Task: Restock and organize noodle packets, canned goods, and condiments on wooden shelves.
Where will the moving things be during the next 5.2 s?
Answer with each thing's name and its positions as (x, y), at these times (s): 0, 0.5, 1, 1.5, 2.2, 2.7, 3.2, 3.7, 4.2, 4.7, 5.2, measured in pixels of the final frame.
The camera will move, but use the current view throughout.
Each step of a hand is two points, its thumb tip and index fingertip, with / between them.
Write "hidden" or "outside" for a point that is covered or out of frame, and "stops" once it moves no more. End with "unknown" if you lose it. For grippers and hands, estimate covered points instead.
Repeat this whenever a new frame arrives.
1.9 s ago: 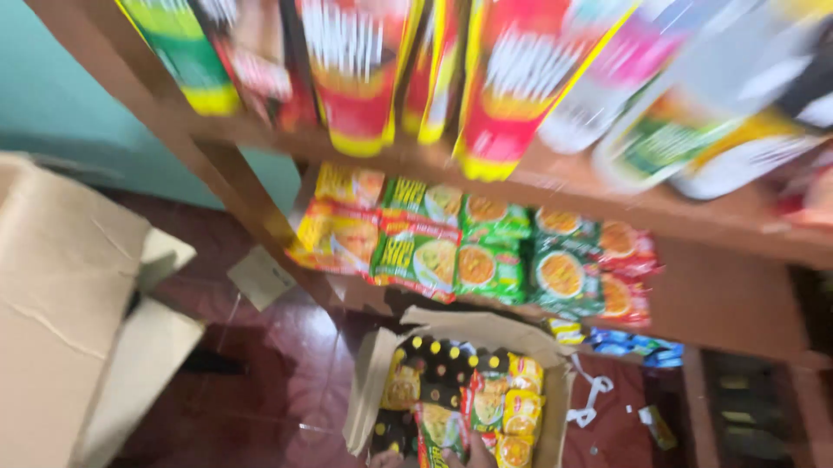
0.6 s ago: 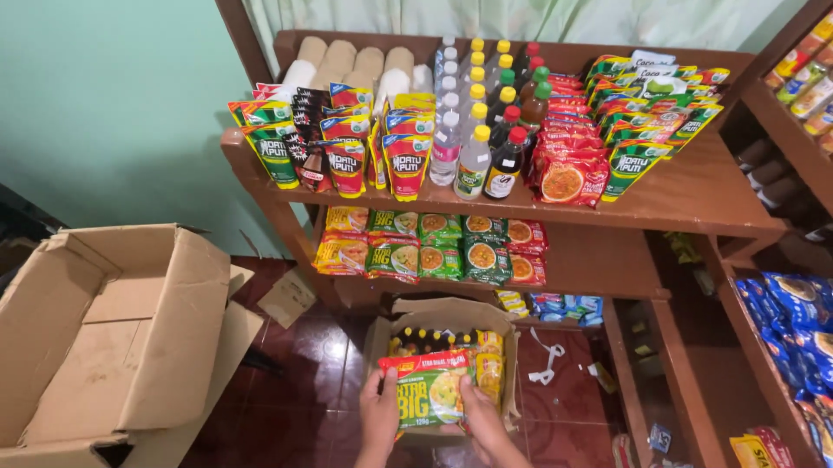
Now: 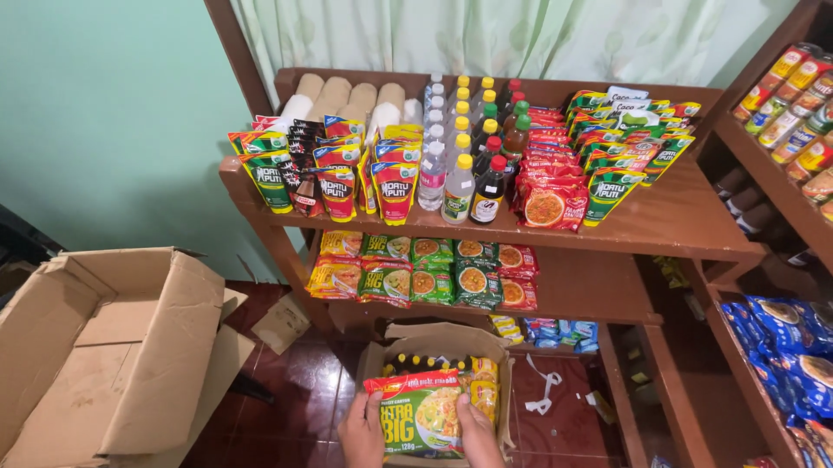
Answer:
green Xtra Big noodle packet: (418, 416) (443, 417) (451, 404) (455, 390) (458, 381) (414, 353) (381, 303) (389, 296) (393, 285) stops
left hand: (378, 394)/(378, 395) (404, 383)/(413, 393) (404, 369)/(416, 387) (406, 361)/(417, 368) (426, 377)/(423, 369) (391, 374)/(388, 367) (361, 322)/(357, 316) (375, 322)/(374, 312) (372, 325)/(364, 312) (387, 345)/(378, 345) (417, 391)/(422, 401)
right hand: (464, 396)/(442, 402) (488, 381)/(463, 389) (494, 373)/(472, 384) (496, 359)/(480, 376) (485, 394)/(477, 393) (434, 374)/(435, 363) (399, 326)/(405, 321) (402, 310)/(410, 306) (412, 316)/(414, 314) (441, 367)/(439, 370) (501, 399)/(493, 396)

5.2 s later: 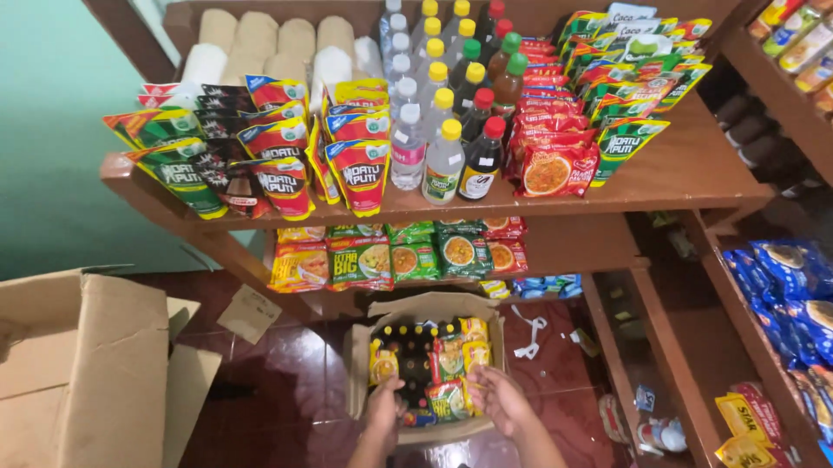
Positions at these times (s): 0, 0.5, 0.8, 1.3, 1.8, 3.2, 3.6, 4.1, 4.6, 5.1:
blue Xtra Big noodle packet: (416, 419) (416, 419) (416, 419) (416, 419) (416, 419) (416, 419) (416, 419) (416, 419) (400, 423) (394, 398)
left hand: (394, 374)/(400, 382) (437, 384)/(437, 394) (430, 395)/(435, 404) (425, 412)/(430, 420) (413, 432)/(414, 432) (412, 424)/(419, 424) (435, 419)/(437, 427) (426, 413)/(426, 412) (392, 420)/(386, 415) (376, 390)/(377, 390)
right hand: (482, 370)/(474, 366) (496, 382)/(484, 377) (515, 393)/(504, 389) (531, 401)/(520, 400) (532, 406)/(520, 404) (501, 380)/(492, 380) (492, 388)/(485, 390) (467, 408)/(460, 407) (412, 417)/(406, 411) (402, 406)/(393, 392)

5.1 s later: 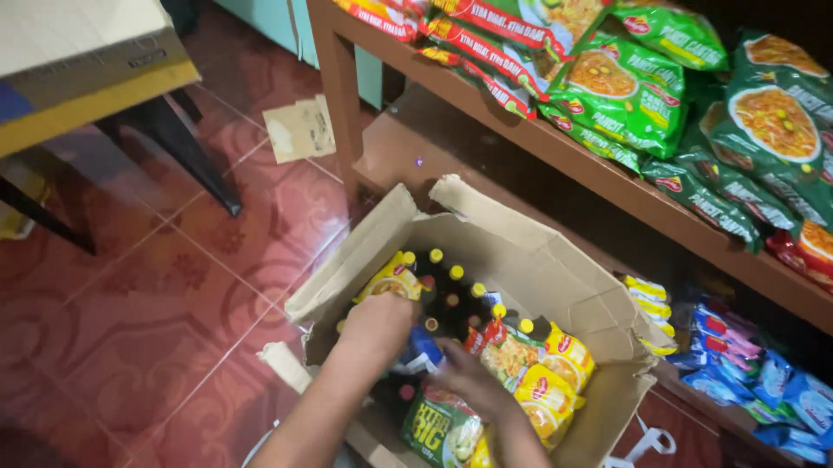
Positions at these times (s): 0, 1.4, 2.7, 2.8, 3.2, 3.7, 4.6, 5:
blue Xtra Big noodle packet: (419, 351) (562, 347) (545, 350) (544, 348) (540, 354) (550, 353) (564, 334) (565, 319)
left hand: (396, 318)/(397, 320) (523, 323)/(512, 326) (519, 294)/(512, 300) (526, 294)/(521, 298) (520, 294)/(515, 296) (528, 309)/(528, 318) (547, 335)/(546, 312) (543, 323)/(531, 292)
right hand: (423, 376)/(417, 346) (594, 348)/(568, 340) (587, 352)/(565, 337) (580, 352)/(557, 337) (598, 348)/(556, 334) (612, 350)/(563, 335) (570, 355)/(572, 334) (563, 352)/(610, 310)

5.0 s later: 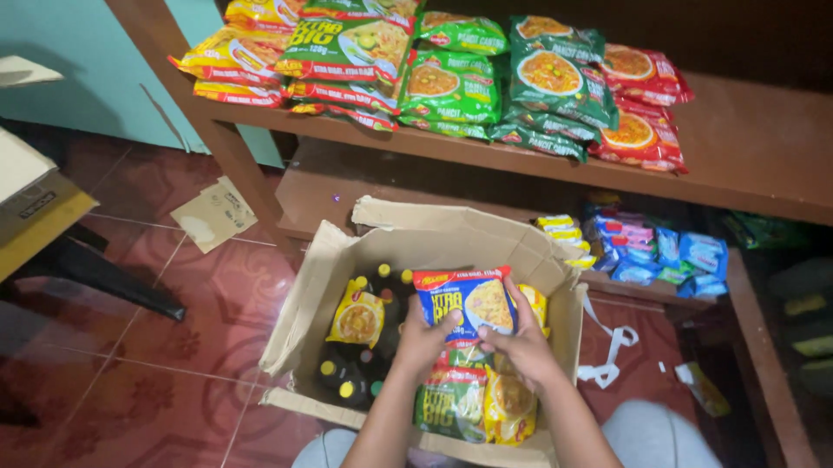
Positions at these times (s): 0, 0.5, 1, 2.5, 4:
blue Xtra Big noodle packet: (465, 304) (449, 304) (663, 185) (673, 87) (662, 87)
left hand: (457, 314)/(441, 293) (442, 315)/(425, 290) (653, 229)/(609, 154) (677, 146)/(648, 102) (671, 149)/(646, 106)
right hand: (479, 332)/(506, 281) (464, 334)/(480, 280) (658, 225)/(698, 171) (670, 111)/(686, 85) (659, 119)/(679, 80)

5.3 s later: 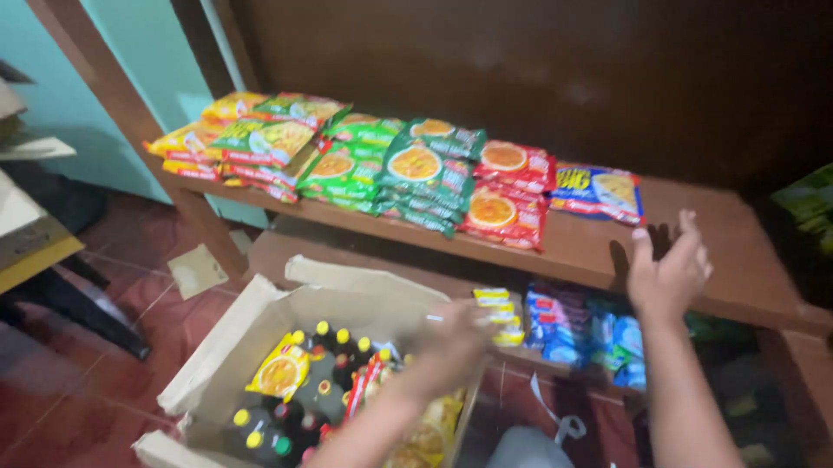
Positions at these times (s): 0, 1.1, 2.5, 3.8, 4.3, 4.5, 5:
green Xtra Big noodle packet: hidden outside hidden outside (369, 422) (376, 419) (377, 411)
left hand: (486, 346)/(507, 328) outside (472, 337)/(479, 297) outside/(352, 458) (338, 374)/(342, 380) (343, 373)/(347, 375) (337, 366)/(336, 373)
right hand: (634, 234)/(679, 212) outside/(367, 445) (506, 264)/(540, 227) outside (404, 399)/(389, 399) (416, 394)/(397, 394) (429, 390)/(413, 399)

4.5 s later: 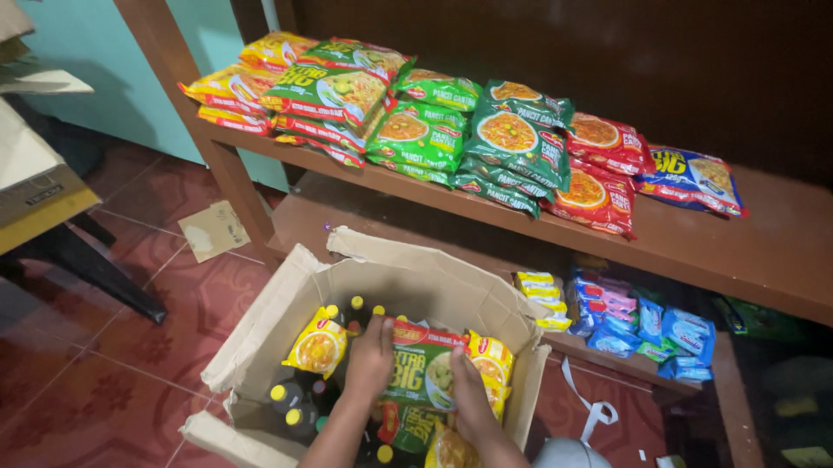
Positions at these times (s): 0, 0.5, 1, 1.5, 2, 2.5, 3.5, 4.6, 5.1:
green Xtra Big noodle packet: (422, 367) (421, 360) (422, 354) (582, 291) (661, 209) (648, 204) (651, 200) (693, 211) (693, 211)
left hand: (389, 321)/(390, 324) (383, 313)/(379, 320) (383, 306)/(382, 322) (532, 261)/(511, 247) (632, 200)/(615, 188) (623, 221)/(641, 199) (641, 257)/(667, 202) (407, 359)/(401, 338) (402, 394)/(387, 360)
right hand: (459, 346)/(436, 345) (469, 344)/(450, 351) (465, 338)/(457, 347) (645, 283)/(621, 298) (714, 202)/(687, 219) (676, 199)/(667, 210) (694, 191)/(690, 218) (452, 365)/(451, 352) (427, 392)/(430, 355)

